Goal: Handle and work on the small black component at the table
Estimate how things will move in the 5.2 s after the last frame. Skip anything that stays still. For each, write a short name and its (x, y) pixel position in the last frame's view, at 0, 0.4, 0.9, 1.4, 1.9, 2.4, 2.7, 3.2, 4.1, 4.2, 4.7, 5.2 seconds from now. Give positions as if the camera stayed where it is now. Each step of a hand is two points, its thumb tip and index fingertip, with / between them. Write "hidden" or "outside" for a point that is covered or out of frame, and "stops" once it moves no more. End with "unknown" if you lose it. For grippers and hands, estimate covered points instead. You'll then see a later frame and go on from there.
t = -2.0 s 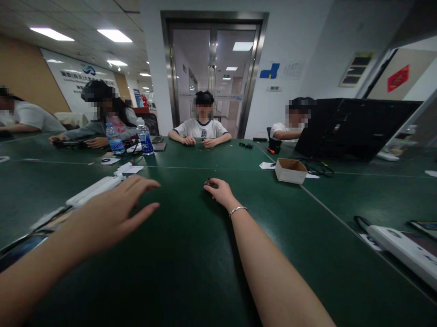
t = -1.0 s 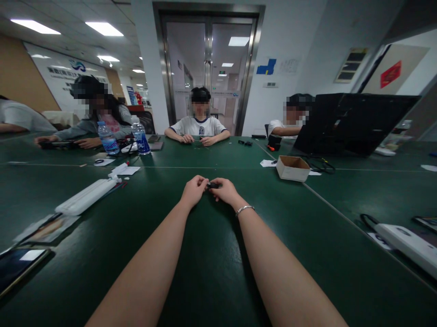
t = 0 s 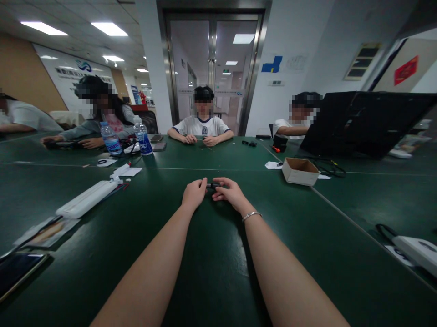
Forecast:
left hand: (206, 178)/(206, 191) (207, 179)/(206, 192) (206, 178)/(206, 193) (204, 179)/(205, 194) (204, 179)/(206, 195) (205, 179)/(206, 194) (206, 177)/(206, 190) (208, 183)/(209, 181) (204, 178)/(208, 183) (205, 178)/(208, 185) (205, 177)/(207, 186) (207, 181)/(208, 182)
right hand: (215, 189)/(212, 181) (217, 187)/(215, 181) (215, 183)/(214, 182) (214, 189)/(213, 182) (214, 189)/(213, 182) (214, 189)/(213, 182) (214, 185)/(214, 182) stops

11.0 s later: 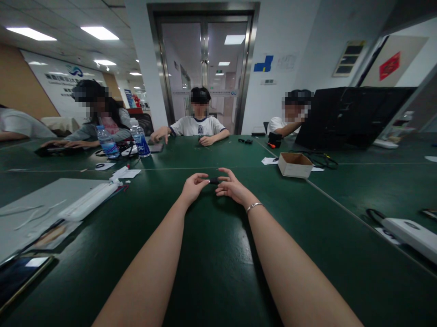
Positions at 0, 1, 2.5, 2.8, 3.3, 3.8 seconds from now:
right hand: (216, 181)/(218, 171) (216, 179)/(216, 174) (215, 182)/(214, 177) (215, 182)/(214, 178) stops

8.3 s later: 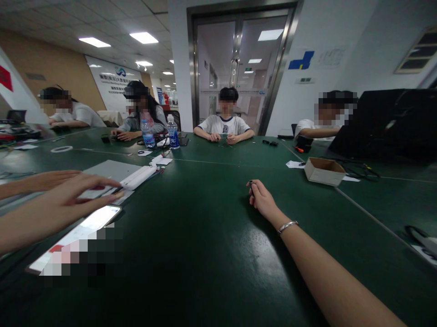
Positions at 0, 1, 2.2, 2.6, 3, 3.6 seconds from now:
left hand: (123, 191)/(125, 181) (247, 185)/(249, 184) (244, 181)/(242, 187) (243, 180)/(242, 188) (243, 184)/(246, 181) (245, 181)/(239, 190)
right hand: (250, 183)/(247, 186) (246, 186)/(244, 188) (250, 191)/(247, 184) (249, 190)/(246, 184) (249, 187)/(246, 185) (247, 193)/(247, 187)

